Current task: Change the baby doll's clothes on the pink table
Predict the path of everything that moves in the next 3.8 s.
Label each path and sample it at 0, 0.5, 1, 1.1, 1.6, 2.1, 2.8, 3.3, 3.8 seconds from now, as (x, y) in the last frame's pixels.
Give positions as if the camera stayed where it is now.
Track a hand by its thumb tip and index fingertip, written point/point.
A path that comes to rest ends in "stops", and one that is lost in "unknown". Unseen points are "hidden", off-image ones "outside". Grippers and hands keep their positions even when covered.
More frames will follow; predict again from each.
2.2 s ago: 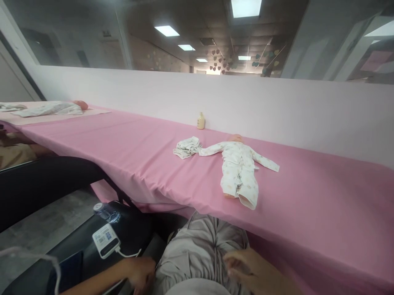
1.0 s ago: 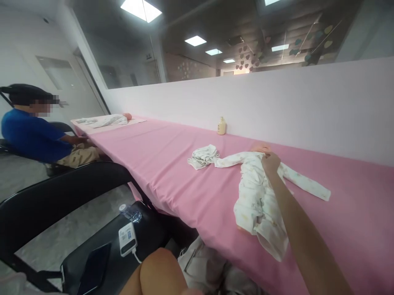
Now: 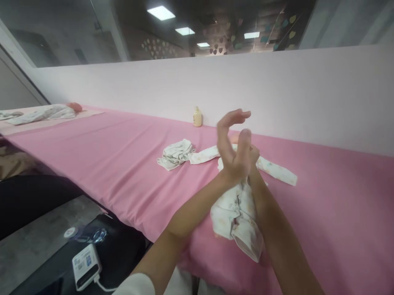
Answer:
white patterned baby shirt: (241, 170) (237, 167) (237, 167) (237, 167) (238, 166) stops
left hand: (247, 131)/(246, 118) (237, 148)/(236, 148) (239, 147)/(238, 147) (239, 147)/(238, 147) (237, 154)/(236, 150) (238, 158)/(239, 158) (237, 158)/(238, 160) (236, 170)/(238, 169) (236, 169)/(239, 169)
right hand: (244, 147)/(242, 146) (241, 148)/(240, 147) (242, 148)/(242, 148) (242, 149)/(241, 148) (245, 159)/(244, 154) (243, 161)/(242, 160) (240, 166)/(235, 163) (242, 172)/(241, 173) (242, 172)/(241, 174)

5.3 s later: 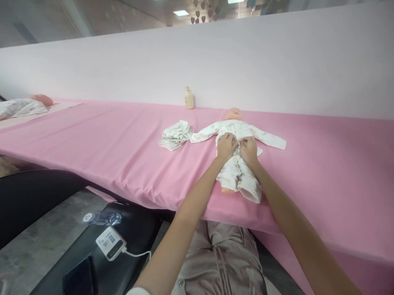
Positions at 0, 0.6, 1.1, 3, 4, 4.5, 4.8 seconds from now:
white patterned baby shirt: (236, 135) (236, 135) (238, 134) (260, 138) (260, 141) stops
left hand: (237, 141)/(236, 141) (236, 140)/(236, 141) (236, 141)/(236, 142) (203, 138)/(205, 131) (232, 146)/(229, 137) (234, 156)/(228, 155) (234, 157)/(227, 155)
right hand: (242, 141)/(241, 143) (241, 141)/(239, 142) (240, 141)/(241, 142) (271, 146)/(276, 141) (245, 149)/(247, 140) (246, 156)/(248, 154) (249, 158)/(249, 157)

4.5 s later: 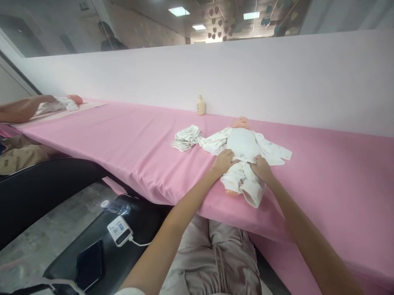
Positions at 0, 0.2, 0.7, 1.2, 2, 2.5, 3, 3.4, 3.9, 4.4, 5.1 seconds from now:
white patterned baby pants: (243, 179) (242, 179) (246, 179) (246, 181) (245, 190) (251, 223) outside (282, 266) (278, 267) (278, 254) (267, 254)
left hand: (239, 161)/(234, 159) (239, 161)/(233, 160) (242, 170)/(237, 157) (244, 196)/(238, 164) (242, 200)/(235, 180) (240, 221)/(239, 213) outside/(234, 276) (241, 260)/(251, 231) (234, 211)/(227, 215) (264, 281)/(255, 233) (263, 261)/(262, 244)

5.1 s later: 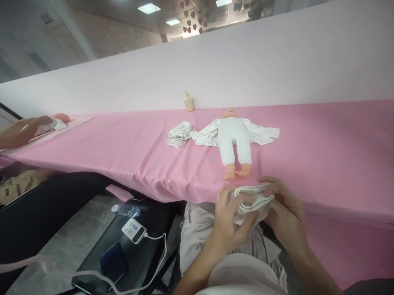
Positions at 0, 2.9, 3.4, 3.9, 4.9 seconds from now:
white patterned baby pants: (252, 203) (177, 150) (175, 149) stops
left hand: (252, 212)/(250, 199) (165, 151)/(162, 149) (183, 161)/(180, 154) (174, 161)/(172, 156) (171, 156)/(174, 159)

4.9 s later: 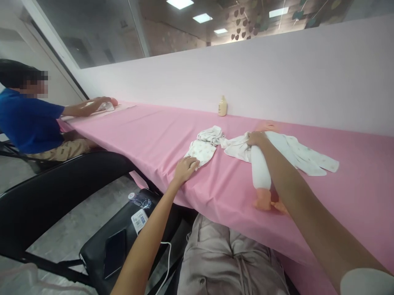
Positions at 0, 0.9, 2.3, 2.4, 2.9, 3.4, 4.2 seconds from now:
baby doll: (263, 159) (278, 150) (277, 156) stops
white patterned baby shirt: (297, 153) (245, 144) (240, 147) (241, 148) (246, 154) (249, 152) (245, 152)
left hand: (199, 161)/(200, 164) (255, 139)/(253, 135) (240, 143)/(234, 141) (237, 145)/(234, 142) (231, 149)/(230, 145) (239, 151)/(239, 145) (270, 154)/(266, 150)
right hand: (250, 143)/(249, 137) (261, 132)/(261, 132) (252, 142)/(250, 138) (252, 142)/(251, 137) (267, 137)/(265, 129) (266, 137)/(264, 129) (272, 145)/(281, 141)

